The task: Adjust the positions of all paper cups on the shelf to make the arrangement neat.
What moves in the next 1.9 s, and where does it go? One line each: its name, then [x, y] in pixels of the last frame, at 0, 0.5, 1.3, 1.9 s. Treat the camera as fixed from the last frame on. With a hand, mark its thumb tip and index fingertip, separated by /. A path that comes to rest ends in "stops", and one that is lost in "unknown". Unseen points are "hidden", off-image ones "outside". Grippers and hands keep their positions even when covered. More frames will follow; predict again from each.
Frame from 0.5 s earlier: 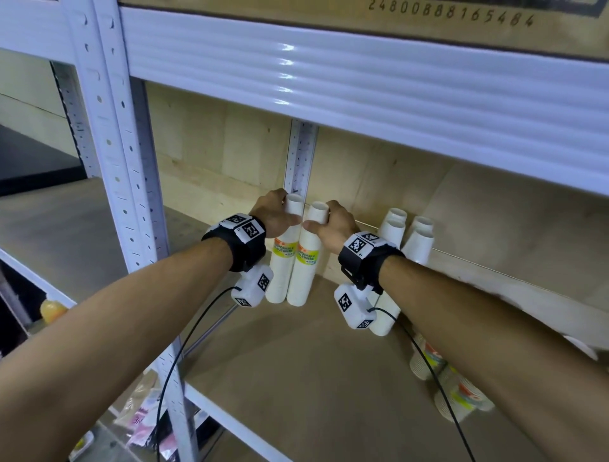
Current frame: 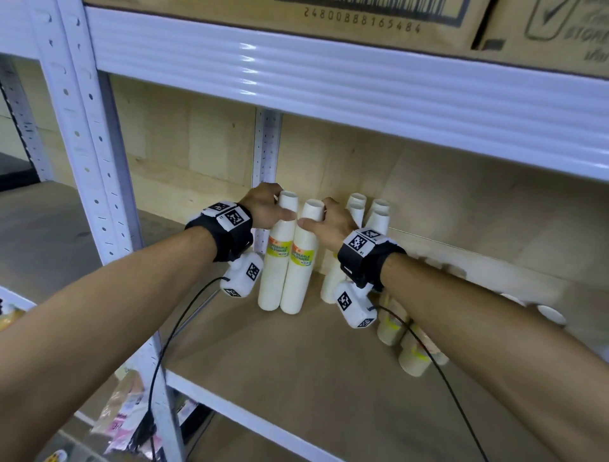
tall white paper cup stack with yellow-green label: [278, 251] [323, 261] [339, 265] [340, 266]
tall white paper cup stack with yellow-green label: [303, 257] [348, 269] [363, 273] [365, 274]
left hand: [297, 214]/[286, 204] [343, 226]/[334, 214] [357, 237]/[349, 221] [360, 226]/[350, 204]
right hand: [299, 217]/[313, 211] [348, 228]/[358, 216] [361, 238]/[375, 225] [368, 221]/[391, 211]

